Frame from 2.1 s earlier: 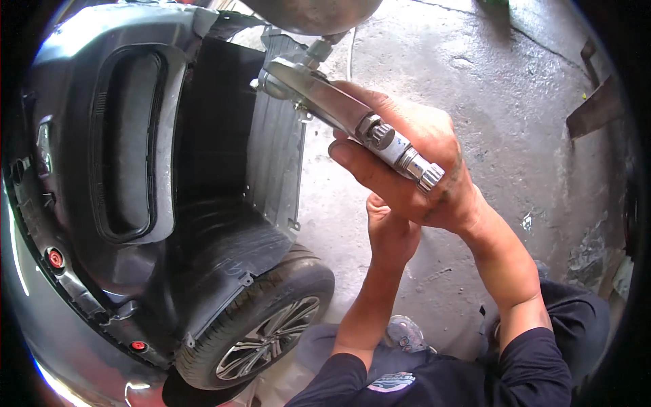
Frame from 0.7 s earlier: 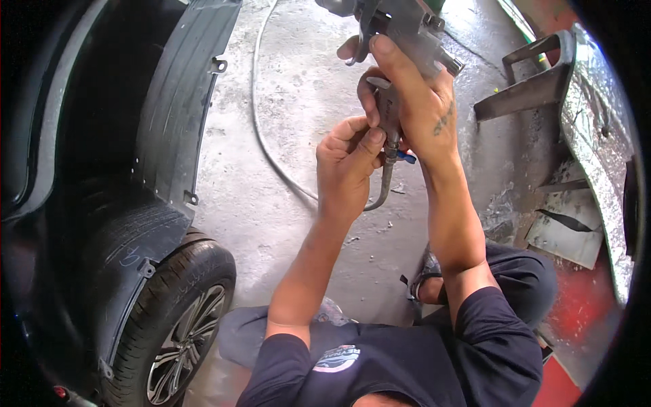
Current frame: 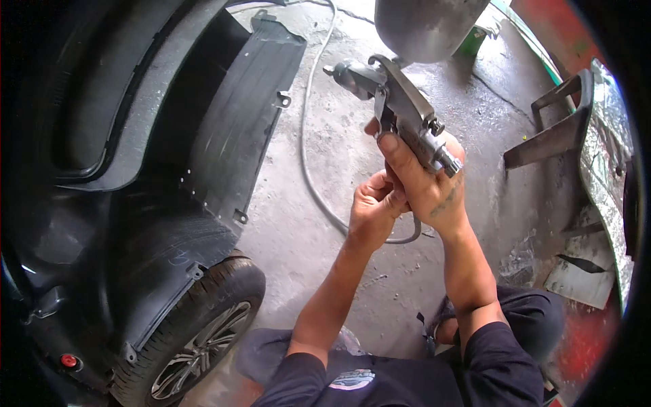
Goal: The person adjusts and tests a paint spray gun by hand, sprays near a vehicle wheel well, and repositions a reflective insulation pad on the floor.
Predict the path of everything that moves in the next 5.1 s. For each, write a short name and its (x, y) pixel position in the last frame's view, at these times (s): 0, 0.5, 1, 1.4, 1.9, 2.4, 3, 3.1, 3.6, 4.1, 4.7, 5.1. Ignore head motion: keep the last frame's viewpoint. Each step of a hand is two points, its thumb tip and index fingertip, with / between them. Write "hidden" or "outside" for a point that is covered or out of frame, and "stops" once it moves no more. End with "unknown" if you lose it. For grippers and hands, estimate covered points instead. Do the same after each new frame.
metal paint spray gun: (407, 90) (438, 93) (428, 88) (423, 87) (388, 90) (366, 86) (353, 76) (362, 73) (348, 80) (303, 73) (303, 89) (331, 71)
left hand: (399, 182)/(408, 177) (407, 172)/(425, 174) (405, 186)/(419, 183) (403, 186)/(417, 179) (394, 198)/(399, 184) (379, 191)/(382, 181) (380, 187)/(377, 177) (383, 184)/(379, 174) (377, 186)/(378, 174) (346, 185)/(345, 172) (299, 179)/(297, 161) (270, 182)/(255, 161)
right hand: (384, 162)/(378, 134) (413, 109)/(402, 121) (401, 123)/(390, 126) (392, 142)/(395, 131) (370, 160)/(376, 115) (353, 134)/(376, 84) (351, 132)/(373, 75) (360, 126)/(379, 79) (353, 137)/(369, 78) (306, 125)/(321, 85) (301, 123)/(314, 88) (327, 103)/(341, 57)

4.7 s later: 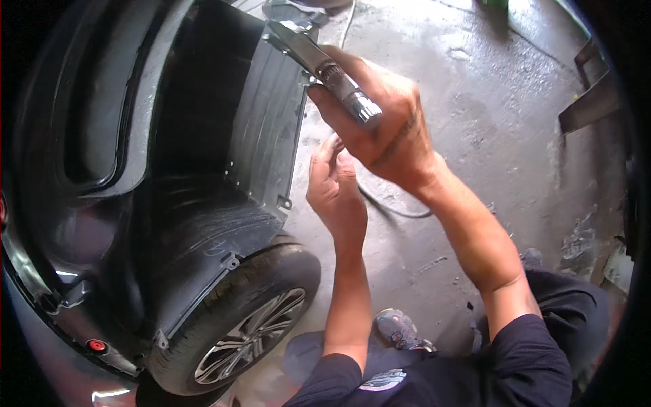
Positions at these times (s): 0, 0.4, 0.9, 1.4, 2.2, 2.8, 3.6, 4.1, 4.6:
metal paint spray gun: (313, 59) (345, 37) (332, 43) (330, 16) outside (299, 16) (306, 3) (303, 9) (294, 20)
left hand: (341, 157)/(337, 139) (310, 163)/(292, 143) (221, 274)/(145, 241) unknown
right hand: (321, 95)/(325, 56) (349, 71)/(353, 19) (336, 69)/(341, 25) (345, 41)/(339, 31) (324, 37)/(326, 26) (316, 59)/(316, 53) (315, 43)/(322, 24) (317, 44)/(323, 34) (316, 58)/(313, 35)

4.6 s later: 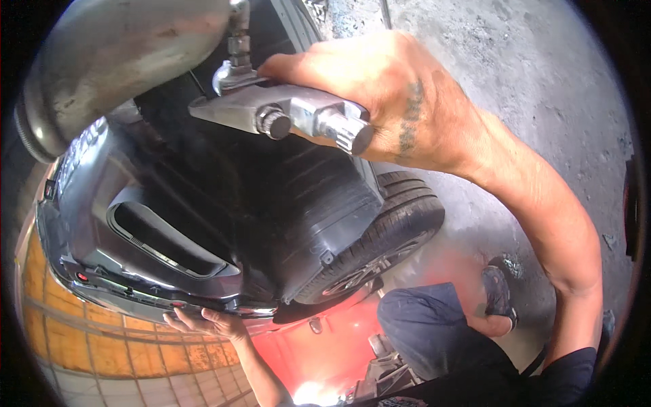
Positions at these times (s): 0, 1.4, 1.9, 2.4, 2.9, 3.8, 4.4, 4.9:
metal paint spray gun: (239, 97) (220, 120) (232, 125) (231, 121) (231, 120) (230, 123) (232, 122) (242, 114)
right hand: (310, 117)/(285, 74) (285, 141)/(289, 112) (296, 145)/(299, 124) (285, 140)/(294, 116) (283, 144)/(294, 124) (288, 143)/(292, 116) (283, 151)/(260, 96) (298, 136)/(260, 98)

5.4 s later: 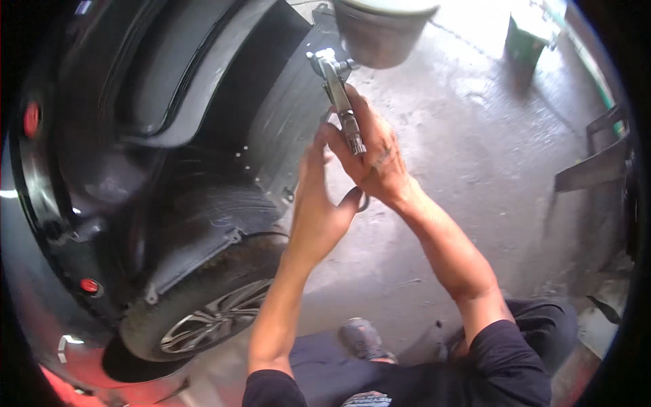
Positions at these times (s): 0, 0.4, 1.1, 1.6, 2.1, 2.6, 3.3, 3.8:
metal paint spray gun: (341, 79) (323, 115) (316, 129) (288, 128) (272, 123) (265, 110) (275, 95) (264, 86)
left hand: (353, 185)/(322, 131) (350, 159)/(324, 133) (330, 157)/(335, 144) (305, 146)/(325, 135) (287, 137)/(309, 127) (264, 116)/(293, 105) (273, 109)/(298, 89) (256, 105)/(284, 80)
right hand: (326, 129)/(343, 84) (308, 181)/(333, 114) (446, 247)/(433, 206) (475, 253)/(464, 216) (496, 240)/(484, 205) (505, 236)/(493, 202) (484, 227)/(475, 199) (499, 239)/(491, 216)

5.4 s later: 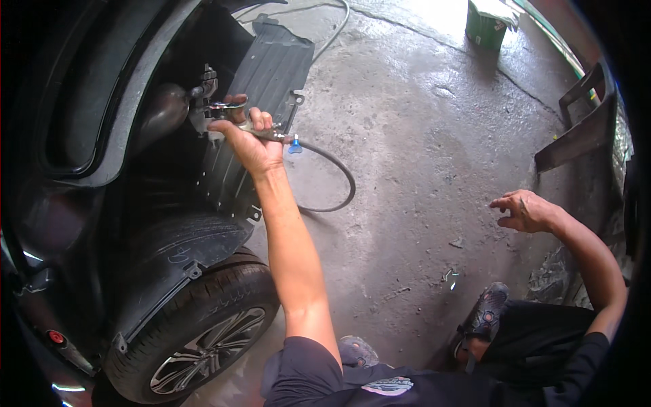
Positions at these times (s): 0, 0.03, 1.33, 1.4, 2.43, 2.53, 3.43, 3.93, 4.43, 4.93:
metal paint spray gun: (206, 107) (206, 107) (214, 101) (214, 101) (209, 105) (209, 105) (211, 102) (217, 96) (216, 100) (239, 112)
left hand: (204, 128)/(230, 99) (203, 128)/(230, 99) (213, 125)/(245, 96) (213, 125)/(245, 96) (210, 123)/(238, 96) (209, 123)/(237, 96) (211, 119)/(242, 95) (217, 112)/(248, 97) (219, 117)/(247, 99) (252, 124)/(269, 110)
right hand: (503, 225)/(495, 206) (502, 226)/(495, 206) (505, 223)/(497, 204) (505, 223)/(497, 204) (504, 224)/(496, 205) (505, 224)/(497, 206) (506, 223)/(499, 204) (506, 224)/(500, 205) (504, 222)/(498, 202) (497, 215)/(489, 194)

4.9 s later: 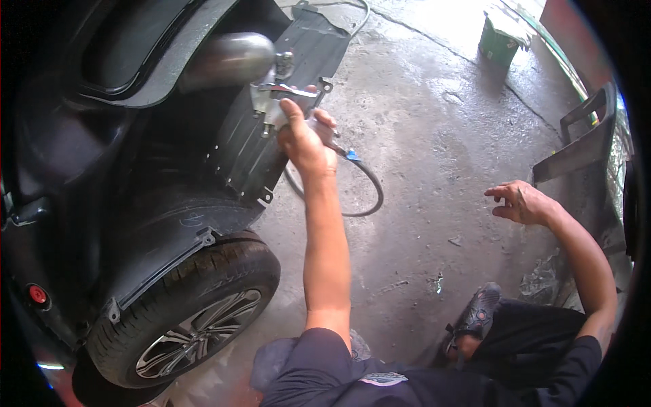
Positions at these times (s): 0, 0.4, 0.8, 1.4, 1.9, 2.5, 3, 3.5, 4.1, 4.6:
metal paint spray gun: (267, 86) (328, 75) (323, 50) (293, 38) (342, 53) (346, 63) (293, 42) (299, 38) (343, 68) (405, 59)
left hand: (280, 99)/(295, 90) (348, 99)/(353, 90) (348, 71)/(337, 75) (310, 56)/(281, 45) (351, 76)/(318, 65) (360, 88)/(321, 70) (317, 68)/(284, 59) (318, 66)/(282, 56) (360, 101)/(320, 80) (435, 98)/(383, 75)
right hand: (497, 215)/(490, 195) (494, 213)/(486, 193) (496, 218)/(489, 197) (498, 223)/(491, 202) (498, 222)/(492, 202) (496, 219)/(490, 198) (495, 219)/(488, 198) (497, 221)/(490, 200) (492, 216)/(483, 194) (457, 161)/(447, 99)

